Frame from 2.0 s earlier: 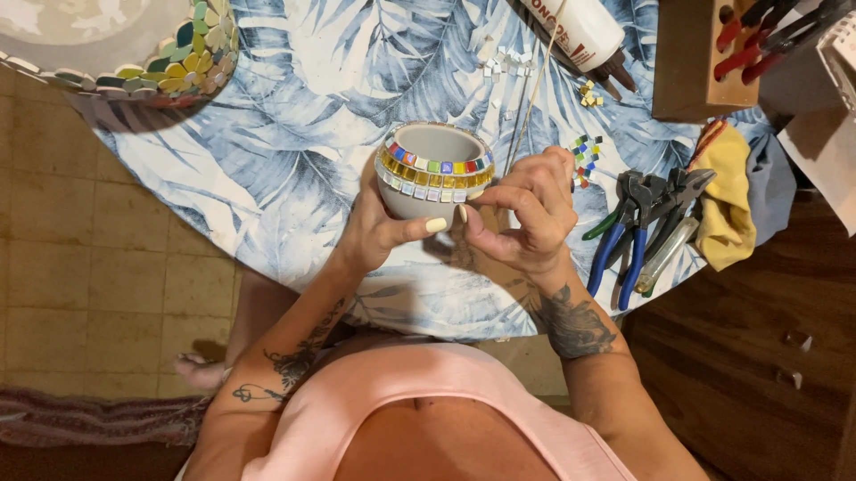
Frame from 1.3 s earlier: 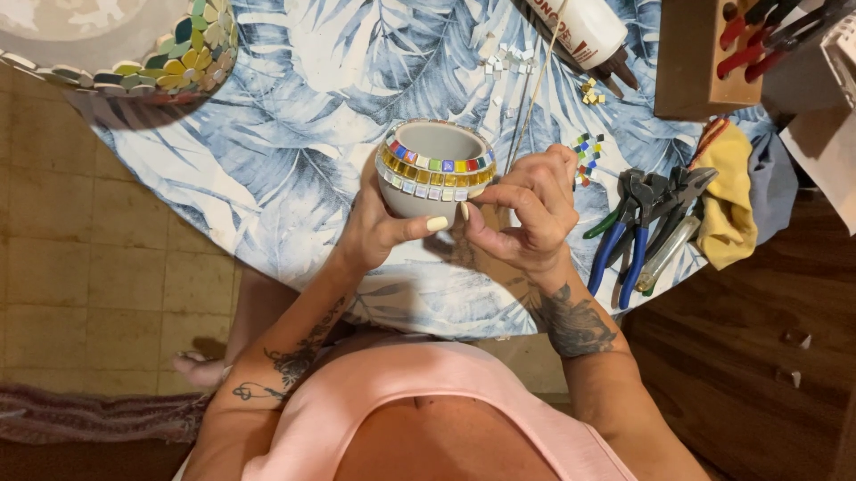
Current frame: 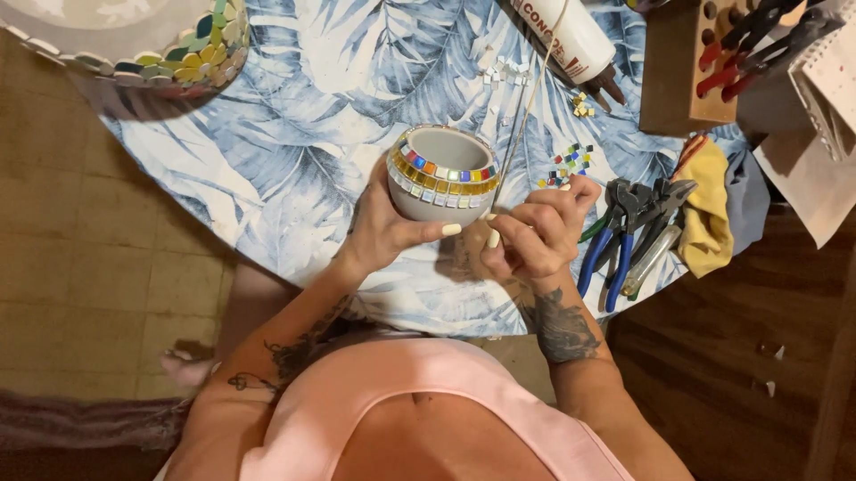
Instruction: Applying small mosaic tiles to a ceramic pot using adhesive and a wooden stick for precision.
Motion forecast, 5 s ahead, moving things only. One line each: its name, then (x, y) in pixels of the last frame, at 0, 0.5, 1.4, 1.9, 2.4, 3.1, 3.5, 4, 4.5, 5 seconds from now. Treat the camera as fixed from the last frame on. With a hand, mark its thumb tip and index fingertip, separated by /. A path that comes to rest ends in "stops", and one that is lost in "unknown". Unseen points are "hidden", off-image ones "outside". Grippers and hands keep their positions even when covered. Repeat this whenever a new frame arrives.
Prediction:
small gray mosaic pot: (443, 175) (443, 177) (446, 175) (450, 176) (449, 175) (447, 175) (448, 175) (450, 172) (552, 152) (616, 162)
left hand: (450, 229)/(416, 143) (457, 229)/(422, 145) (469, 230)/(433, 139) (474, 233)/(440, 145) (470, 231)/(437, 143) (469, 229)/(434, 142) (470, 229)/(435, 141) (473, 225)/(439, 136) (567, 235)/(518, 129) (530, 258)/(558, 211)
right hand: (492, 233)/(491, 226) (490, 233)/(482, 219) (476, 213)/(498, 216) (478, 206)/(498, 219) (476, 204)/(496, 218) (477, 204)/(497, 215) (478, 204)/(498, 215) (502, 211)/(523, 197) (582, 199)/(560, 150) (645, 200)/(590, 152)

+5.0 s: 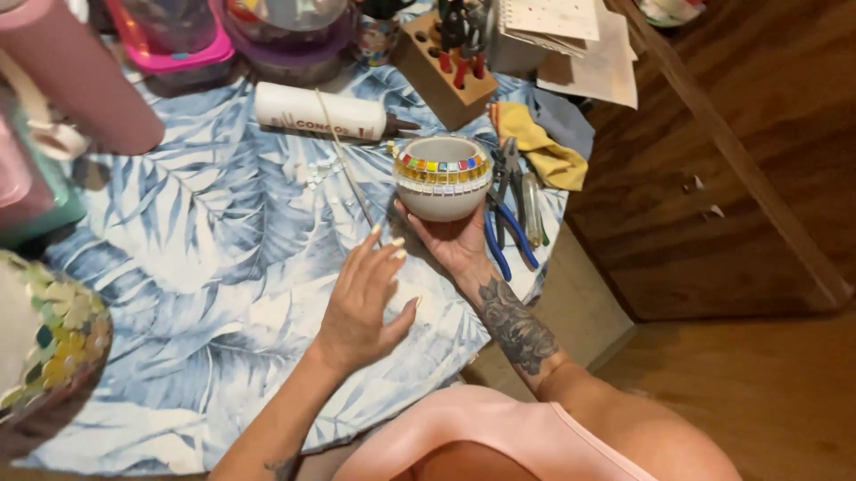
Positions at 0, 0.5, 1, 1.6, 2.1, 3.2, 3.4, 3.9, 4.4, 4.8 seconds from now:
small gray mosaic pot: (441, 178) (449, 184) (445, 181) (433, 193) (392, 246) (303, 332) (297, 322) (308, 313) (295, 306) (290, 323)
thin wooden stick: (344, 160) (344, 160) (344, 160) (344, 160) (344, 160) (369, 167) (444, 167) (424, 193) (395, 229) (395, 229)
white glue bottle with brown nozzle: (328, 115) (328, 115) (328, 115) (328, 115) (328, 115) (328, 115) (328, 115) (300, 128) (477, 194) (358, 122)
left hand: (420, 299)/(404, 257) (425, 311)/(424, 284) (421, 308)/(418, 281) (420, 296)/(380, 249) (442, 322)/(347, 266) (324, 374)/(288, 303) (323, 365)/(287, 296) (325, 353)/(301, 291) (320, 340)/(298, 293) (317, 359)/(257, 316)
right hand: (480, 188)/(421, 183) (456, 196)/(409, 198) (468, 192)/(407, 192) (479, 212)/(444, 181) (434, 262)/(417, 224) (375, 179)/(390, 192) (441, 174)/(462, 181) (351, 147)/(332, 106) (475, 211)/(491, 121) (378, 149)/(396, 111)

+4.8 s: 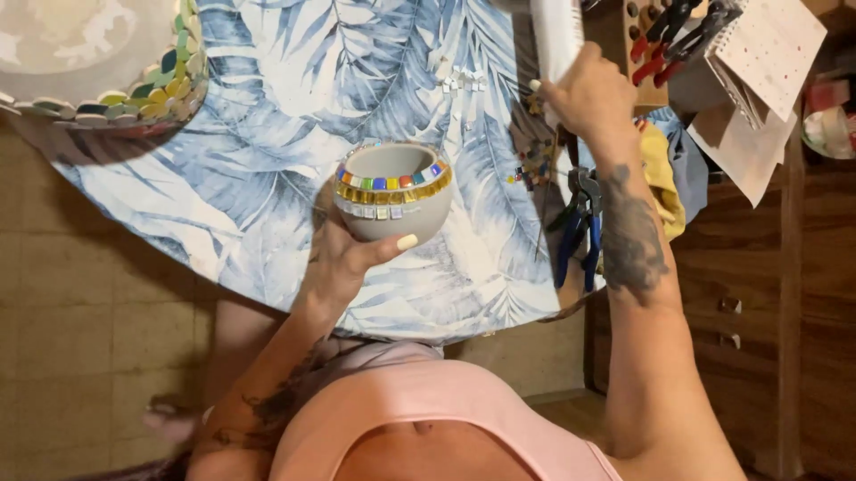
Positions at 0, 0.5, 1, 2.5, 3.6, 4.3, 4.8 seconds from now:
small gray mosaic pot: (393, 194) (402, 183) (405, 174) (420, 165) stops
small silver square tile: hidden hidden (474, 101) (444, 184) stops
left hand: (406, 241)/(360, 168) (422, 238)/(377, 158) (423, 222)/(379, 147) (456, 206)/(396, 131) (468, 207)/(410, 131) (450, 213)/(398, 142) (443, 213)/(393, 143)
right hand: (539, 85)/(579, 58) (469, 132)/(480, 114) (477, 98)/(477, 101) (447, 192)/(459, 178) (448, 191)/(458, 178) (459, 203)/(458, 193) (460, 198)/(456, 191)

